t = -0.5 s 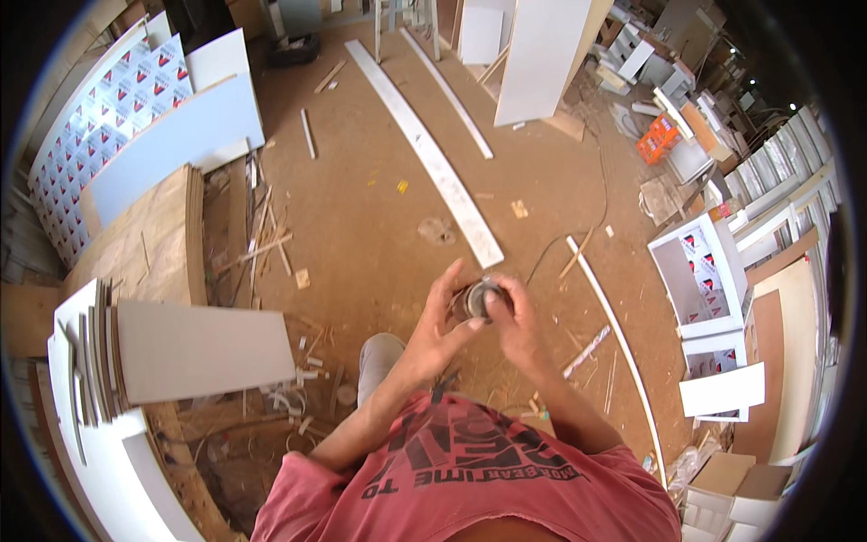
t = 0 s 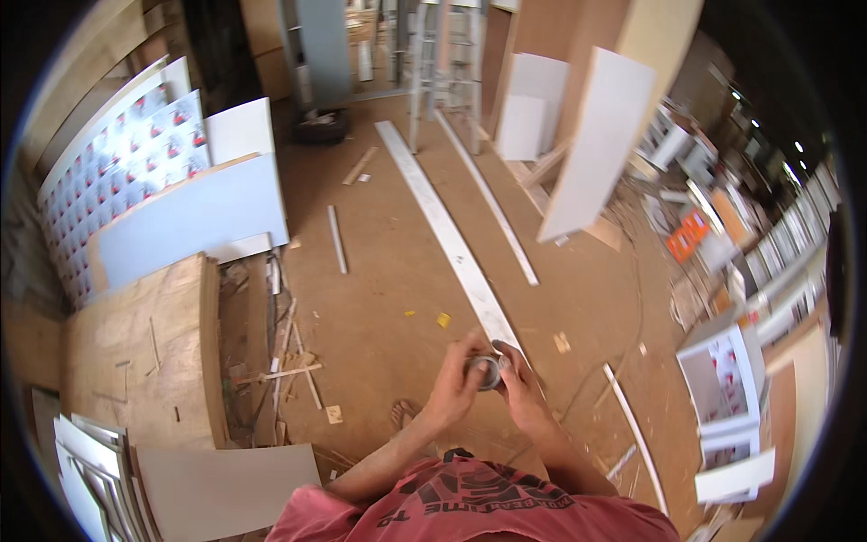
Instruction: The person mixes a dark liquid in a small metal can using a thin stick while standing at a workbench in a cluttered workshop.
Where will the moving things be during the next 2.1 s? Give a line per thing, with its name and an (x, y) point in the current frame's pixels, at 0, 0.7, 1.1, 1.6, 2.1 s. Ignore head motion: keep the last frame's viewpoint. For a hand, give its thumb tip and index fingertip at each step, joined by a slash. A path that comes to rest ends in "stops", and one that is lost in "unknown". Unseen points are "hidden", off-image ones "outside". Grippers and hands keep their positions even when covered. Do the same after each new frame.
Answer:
small round metal can: (484, 371) (361, 157) (359, 110) (352, 76) (304, 64)
left hand: (480, 367)/(479, 332) (351, 147)/(340, 139) (351, 107)/(348, 111) (349, 71)/(346, 75) (299, 62)/(297, 70)
right hand: (506, 362)/(498, 346) (367, 150)/(366, 156) (362, 101)/(360, 106) (355, 73)/(354, 75) (306, 67)/(300, 60)

